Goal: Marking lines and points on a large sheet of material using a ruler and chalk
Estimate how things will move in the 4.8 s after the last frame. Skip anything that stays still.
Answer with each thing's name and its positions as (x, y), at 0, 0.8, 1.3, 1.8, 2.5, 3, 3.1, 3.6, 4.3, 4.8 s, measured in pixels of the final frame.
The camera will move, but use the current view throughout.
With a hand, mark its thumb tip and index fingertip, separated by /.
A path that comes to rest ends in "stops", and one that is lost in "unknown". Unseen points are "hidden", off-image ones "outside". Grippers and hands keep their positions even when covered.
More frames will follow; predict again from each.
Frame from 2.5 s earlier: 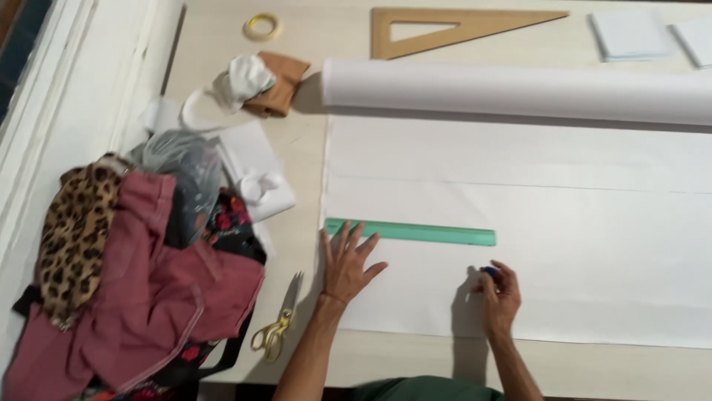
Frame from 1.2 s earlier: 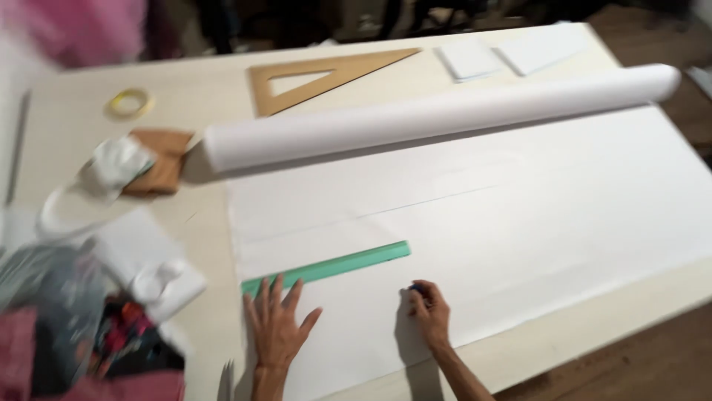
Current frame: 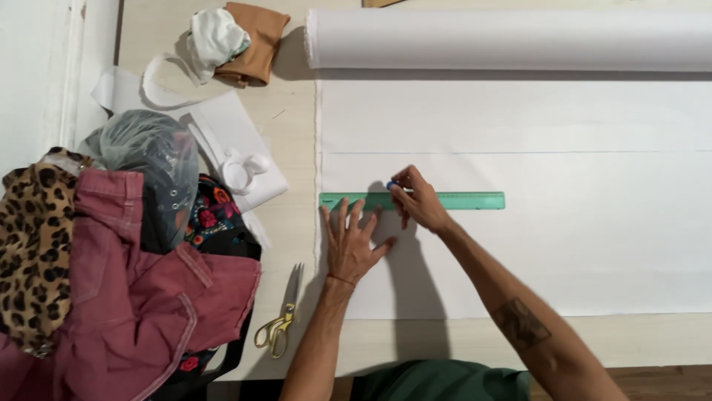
blue tailor's chalk: (393, 186) (382, 186) (381, 186) (382, 186) (445, 169) (438, 188) stops
right hand: (391, 185)/(393, 180) (382, 194)/(384, 185) (382, 192)/(383, 184) (381, 192)/(383, 183) (446, 170)/(448, 163) (438, 191)/(440, 185) (436, 192)/(437, 185) stops

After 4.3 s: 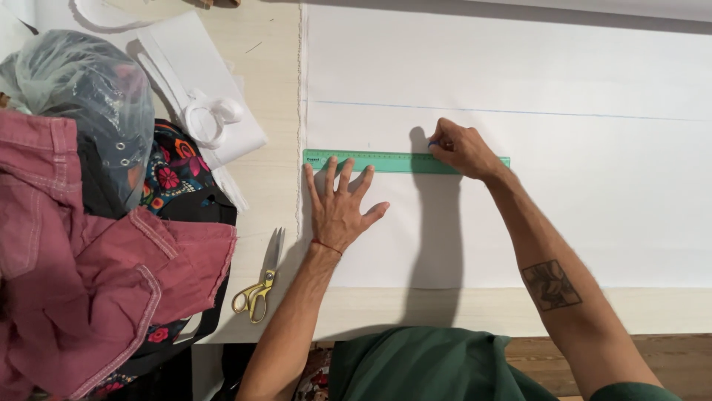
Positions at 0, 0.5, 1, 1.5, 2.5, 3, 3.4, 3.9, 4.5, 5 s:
green plastic ruler: (407, 163) (412, 163) (444, 177) (534, 170) (532, 163) (528, 164) stops
blue tailor's chalk: (432, 145) (434, 144) (544, 243) (639, 264) (497, 149) (488, 146) (488, 145) (498, 134) (563, 152) (544, 150)
left hand: (390, 202)/(373, 168) (390, 204)/(373, 169) (417, 228)/(404, 187) (495, 223)/(485, 174) (498, 221)/(485, 172) (492, 219)/(482, 172) (491, 221)/(482, 172) (494, 221)/(483, 172) (492, 221)/(489, 173) (494, 219)/(490, 173)
right hand: (434, 151)/(436, 140) (436, 148)/(437, 138) (548, 242)/(551, 240) (642, 266)/(646, 266) (498, 154)/(499, 146) (489, 151)/(490, 143) (486, 151)/(489, 142) (504, 135)/(506, 130) (565, 151)/(564, 146) (548, 155)/(549, 149)

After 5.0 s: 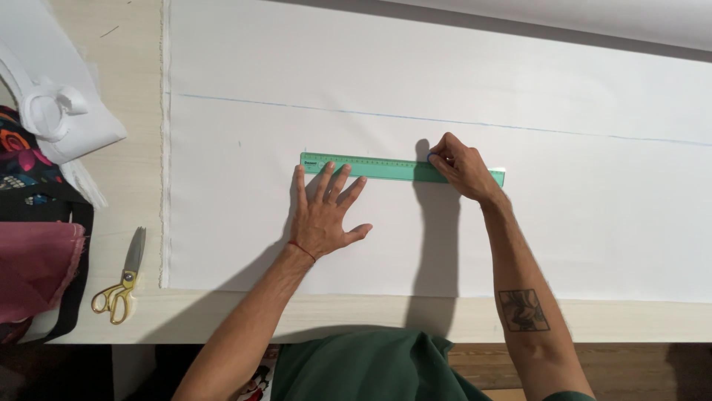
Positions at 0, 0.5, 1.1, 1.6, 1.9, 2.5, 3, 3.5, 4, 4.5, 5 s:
green plastic ruler: (403, 170) (402, 170) (404, 169) (402, 178) (441, 203) (525, 182) (525, 179) (521, 174) stops
blue tailor's chalk: (432, 156) (430, 153) (431, 150) (491, 256) (503, 343) (624, 286) (594, 227) (474, 156) (486, 158) (482, 154) (479, 155)
left hand: (372, 225)/(366, 178) (372, 225)/(366, 178) (372, 224)/(367, 177) (369, 232)/(364, 184) (396, 246)/(395, 202) (477, 229)/(474, 184) (475, 229)/(473, 185) (479, 225)/(463, 189) (475, 224)/(473, 180) stops
right hand: (434, 161)/(436, 155) (433, 158)/(435, 152) (432, 157)/(434, 150) (497, 256)/(503, 260) (508, 342)/(511, 347) (627, 288)/(632, 291) (600, 227)/(604, 224) (475, 157)/(477, 151) (488, 162)/(490, 155) (484, 160)/(487, 155) (480, 158)/(485, 155)

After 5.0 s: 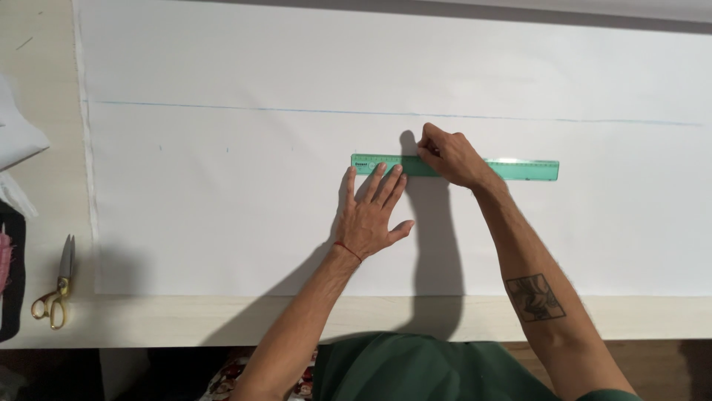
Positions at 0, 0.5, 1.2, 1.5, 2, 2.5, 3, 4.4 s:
green plastic ruler: (455, 167) (458, 168) (460, 168) (459, 169) (459, 169) (457, 169) (460, 168) (587, 182)
blue tailor's chalk: (419, 148) (435, 133) (495, 153) (480, 153) (478, 151) (477, 151) (570, 165) (711, 265)
left hand: (412, 220)/(407, 175) (413, 221)/(408, 176) (414, 222)/(412, 176) (414, 221)/(412, 177) (414, 221)/(412, 177) (414, 222)/(412, 177) (412, 225)/(411, 179) (534, 233)/(531, 183)
right hand: (421, 151)/(426, 147) (439, 136)/(440, 130) (499, 155)/(501, 149) (483, 153)/(485, 151) (481, 153)/(484, 151) (481, 152)/(484, 148) (573, 165)/(580, 169) outside

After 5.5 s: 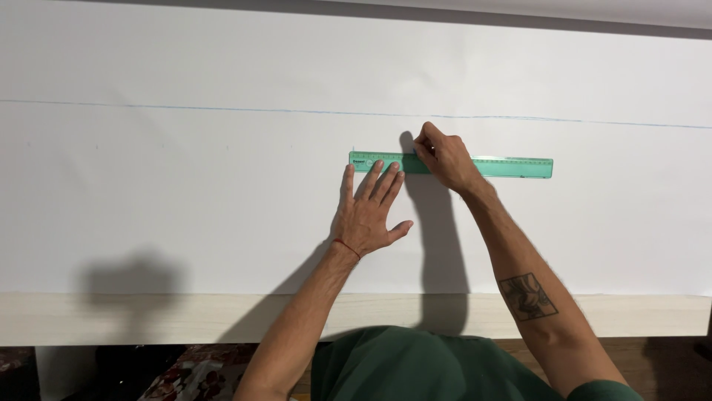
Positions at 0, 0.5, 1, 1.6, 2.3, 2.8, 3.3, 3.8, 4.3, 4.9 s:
green plastic ruler: (451, 165) (450, 167) (455, 166) (454, 166) (455, 165) (455, 164) (455, 173) (537, 188) (577, 172) (578, 171)
blue tailor's chalk: (416, 146) (416, 147) (496, 143) (482, 151) (475, 150) (475, 142) (556, 217) (633, 267) outside outside
left hand: (411, 222)/(402, 172) (411, 222)/(403, 172) (413, 224)/(406, 173) (414, 223)/(410, 175) (415, 222)/(411, 174) (414, 223)/(411, 174) (413, 228)/(408, 182) (482, 227)/(482, 190) (526, 219)/(523, 177) (528, 220)/(524, 176)
right hand: (418, 150)/(420, 146) (415, 147)/(420, 144) (500, 137)/(503, 137) (483, 151)/(486, 149) (477, 150)/(480, 145) (476, 149)/(480, 143) (566, 212)/(571, 219) (643, 265)/(643, 268) outside outside

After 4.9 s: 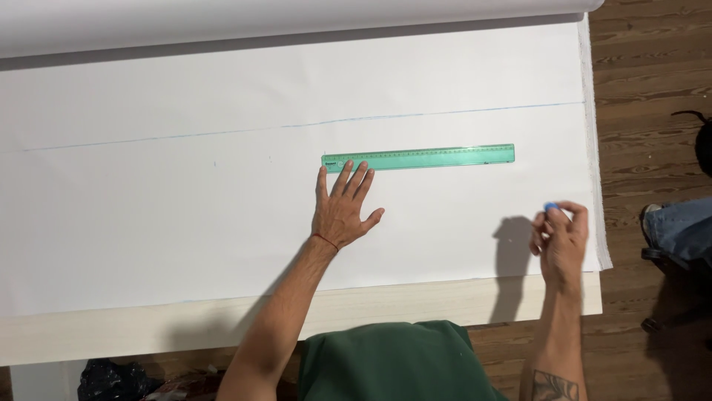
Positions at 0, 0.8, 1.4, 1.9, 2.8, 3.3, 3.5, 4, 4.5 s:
blue tailor's chalk: (551, 207) (383, 146) (384, 145) (382, 141) (450, 139) (439, 140) (439, 140) (438, 135) (494, 164)
right hand: (550, 207)/(555, 205) (382, 147)/(385, 142) (385, 146)/(387, 142) (381, 145)/(387, 140) (454, 139)/(455, 133) (442, 142)/(444, 139) (442, 142)/(444, 139) (441, 139)/(444, 137) (500, 154)/(503, 161)

